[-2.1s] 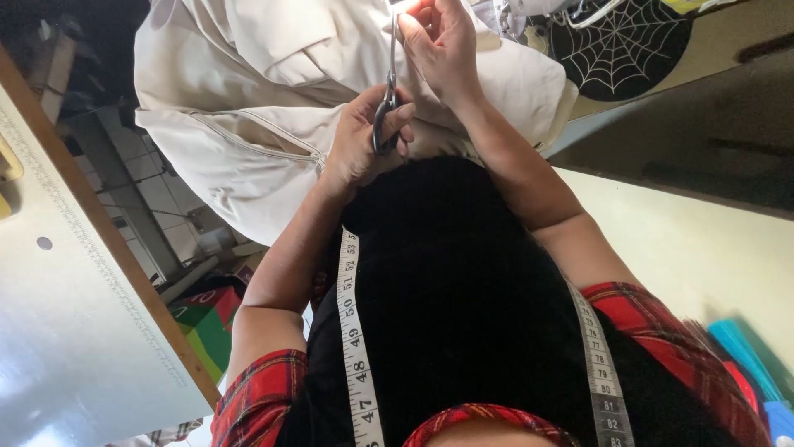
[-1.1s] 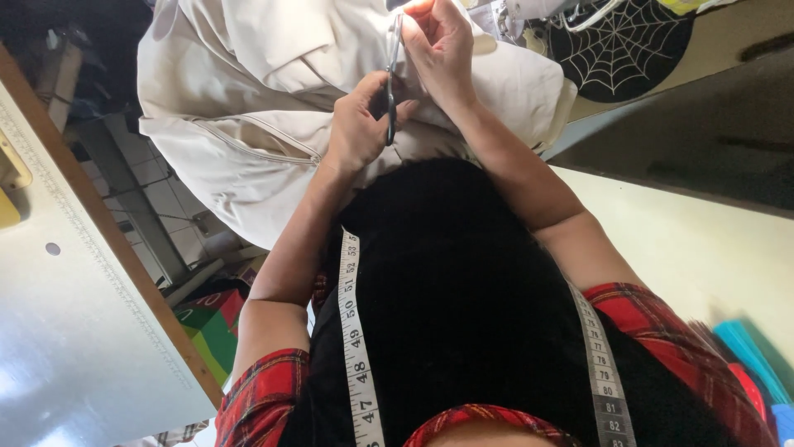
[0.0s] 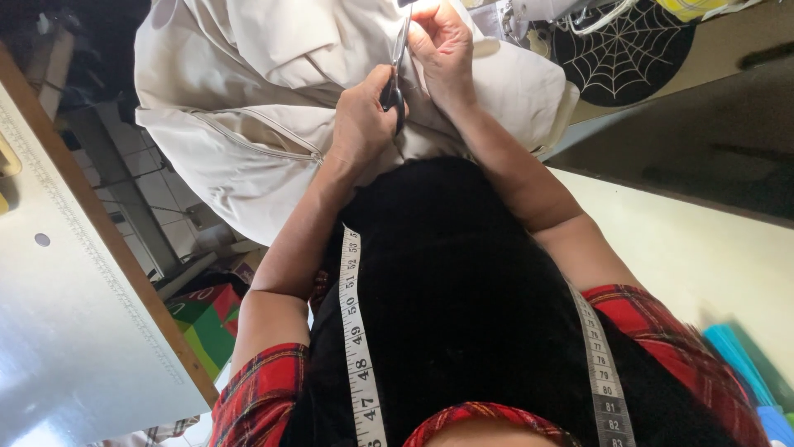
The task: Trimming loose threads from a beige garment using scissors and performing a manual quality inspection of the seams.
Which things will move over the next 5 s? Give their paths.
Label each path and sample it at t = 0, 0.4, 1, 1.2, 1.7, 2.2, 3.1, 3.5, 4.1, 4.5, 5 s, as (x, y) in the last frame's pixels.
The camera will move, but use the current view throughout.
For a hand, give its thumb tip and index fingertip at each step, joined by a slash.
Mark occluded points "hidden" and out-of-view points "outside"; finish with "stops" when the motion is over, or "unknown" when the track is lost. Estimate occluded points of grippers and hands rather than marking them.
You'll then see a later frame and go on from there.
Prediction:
black-handled scissors: (396, 68) (396, 70) (397, 72) (396, 73) (396, 73) (394, 72) (365, 32) (365, 30) (410, 105) (408, 96) (407, 92)
left hand: (402, 104)/(393, 96) (400, 109)/(392, 104) (399, 111)/(392, 102) (399, 112)/(392, 102) (398, 111)/(394, 100) (397, 113)/(407, 85) (401, 39)/(376, 28) (404, 34)/(376, 28) (436, 132)/(424, 127) (433, 125)/(411, 124) (431, 121)/(409, 120)
right hand: (406, 23)/(407, 21) (407, 28)/(410, 28) (411, 32)/(414, 35) (411, 33)/(415, 35) (409, 35)/(413, 37) (406, 37)/(412, 39) (416, 36)/(422, 39) (413, 35)/(415, 42) (418, 30)/(422, 35) stops

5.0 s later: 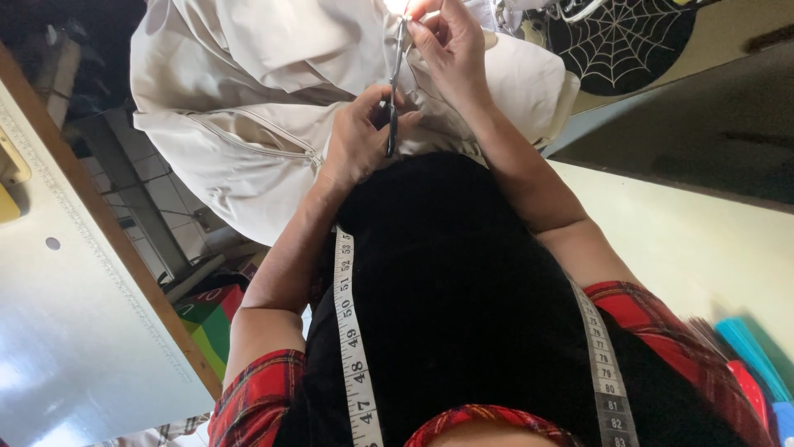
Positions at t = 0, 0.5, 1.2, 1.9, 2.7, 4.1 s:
black-handled scissors: (395, 87) (392, 77) (387, 55) stops
left hand: (420, 115)/(398, 115) (418, 110)/(398, 97) (413, 80)/(383, 81) (401, 90)/(376, 83) (400, 92)/(382, 87) (370, 83)/(378, 76)
right hand: (410, 23)/(413, 24) (416, 20)/(418, 22) outside/(411, 13) (409, 2)/(415, 18) (412, 4)/(417, 23) (416, 6)/(417, 11)

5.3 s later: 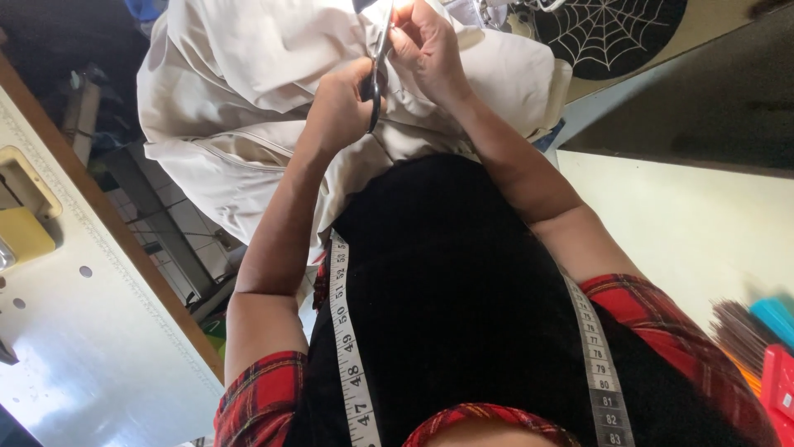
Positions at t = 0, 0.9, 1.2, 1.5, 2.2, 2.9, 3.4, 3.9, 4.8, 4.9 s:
black-handled scissors: (377, 65) (377, 61) (378, 68) (298, 61) (334, 38) (335, 42) (338, 47) (346, 59) (393, 103) (393, 103)
beige zippered garment: (306, 97) (303, 98) (305, 97) (324, 103) (299, 106) (300, 107) (300, 107) (303, 108) (316, 106) (316, 106)
left hand: (373, 102)/(381, 96) (376, 100)/(374, 90) (373, 105)/(367, 96) (338, 68)/(319, 62) (371, 32)/(350, 27) (372, 46)/(349, 36) (378, 51)/(349, 37) (381, 70)/(359, 57) (419, 126)/(392, 131) (420, 125)/(391, 130)
right hand: (388, 30)/(389, 32) (389, 29)/(388, 28) (398, 17)/(406, 19) (389, 33)/(388, 28) (391, 35)/(399, 36) (393, 33)/(399, 27) (391, 44)/(398, 47) (390, 47)/(407, 62) (407, 33)/(407, 36) (407, 33)/(408, 37)

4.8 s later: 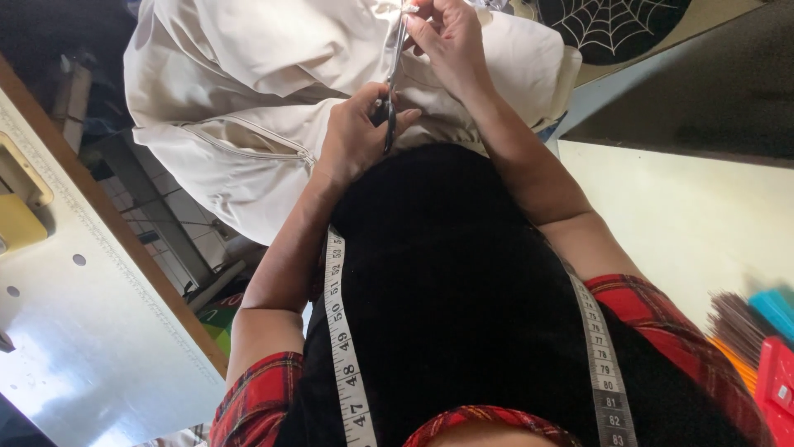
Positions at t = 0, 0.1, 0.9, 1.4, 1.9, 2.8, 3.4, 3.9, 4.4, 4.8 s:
black-handled scissors: (391, 89) (391, 89) (391, 75) (392, 61) (340, 55) (322, 40) (321, 46) (367, 108) (369, 101) (375, 82)
beige zippered garment: (310, 92) (310, 91) (312, 89) (312, 87) (310, 88) (293, 98) (293, 96) (305, 94) (306, 90) (302, 88)
left hand: (417, 113)/(389, 119) (418, 113)/(388, 118) (416, 103)/(392, 105) (390, 99)/(392, 91) (376, 61)/(352, 54) (359, 37)/(335, 33) (366, 50)/(338, 39) (377, 135)/(360, 123) (379, 130)/(361, 120) (357, 113)/(362, 106)
right hand: (405, 15)/(406, 18) (405, 15)/(406, 19) (410, 17)/(408, 20) (413, 21)/(411, 17) (413, 31)/(414, 27) (390, 54)/(395, 46) (390, 60)/(397, 55) (396, 60)/(396, 52) stops

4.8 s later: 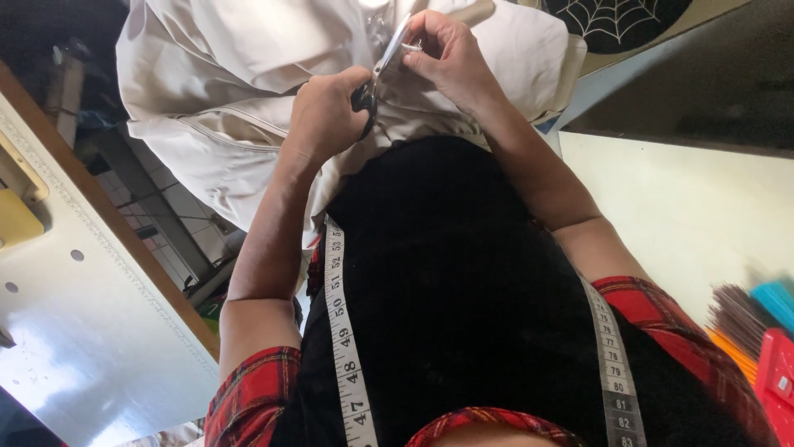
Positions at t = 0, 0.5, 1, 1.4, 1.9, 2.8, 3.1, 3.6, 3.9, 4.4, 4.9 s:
black-handled scissors: (376, 75) (337, 21) (335, 21) (336, 23) (329, 16) (338, 31) (391, 82) (369, 21) stops
left hand: (358, 106)/(363, 100) (380, 23)/(346, 18) (372, 20)/(347, 14) (373, 23)/(350, 16) (362, 5)/(339, 0) (381, 34)/(355, 25) (395, 62)/(401, 55) (385, 33)/outside stops
right hand: (402, 53)/(402, 46) (408, 42)/(408, 31) (404, 49)/(403, 29) (394, 47)/(405, 11) outside/(452, 5) (424, 25)/(434, 21) (420, 31)/(419, 31) (414, 30)/(413, 16) (411, 33)/(410, 20) (410, 40)/(418, 41) (412, 39)/(411, 35)

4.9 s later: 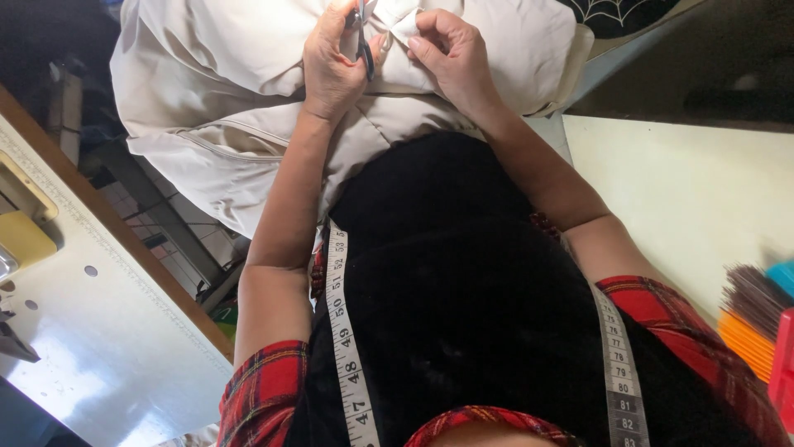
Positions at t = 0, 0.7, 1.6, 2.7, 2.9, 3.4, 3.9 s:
black-handled scissors: (361, 26) (363, 26) (363, 42) (383, 37) (389, 49) (378, 48) (367, 104)
left hand: (381, 34)/outside (386, 33)/(367, 0) (385, 50)/(374, 22) (395, 34)/(387, 24) (383, 51)/(394, 34) (403, 71)/(386, 37) (372, 139)/(374, 136)
right hand: (408, 39)/(407, 35) (409, 43)/(412, 42) (413, 45)/(412, 40) (438, 34)/(424, 27) (427, 44)/(421, 18) (412, 52)/(423, 26) (417, 53)/(428, 10)

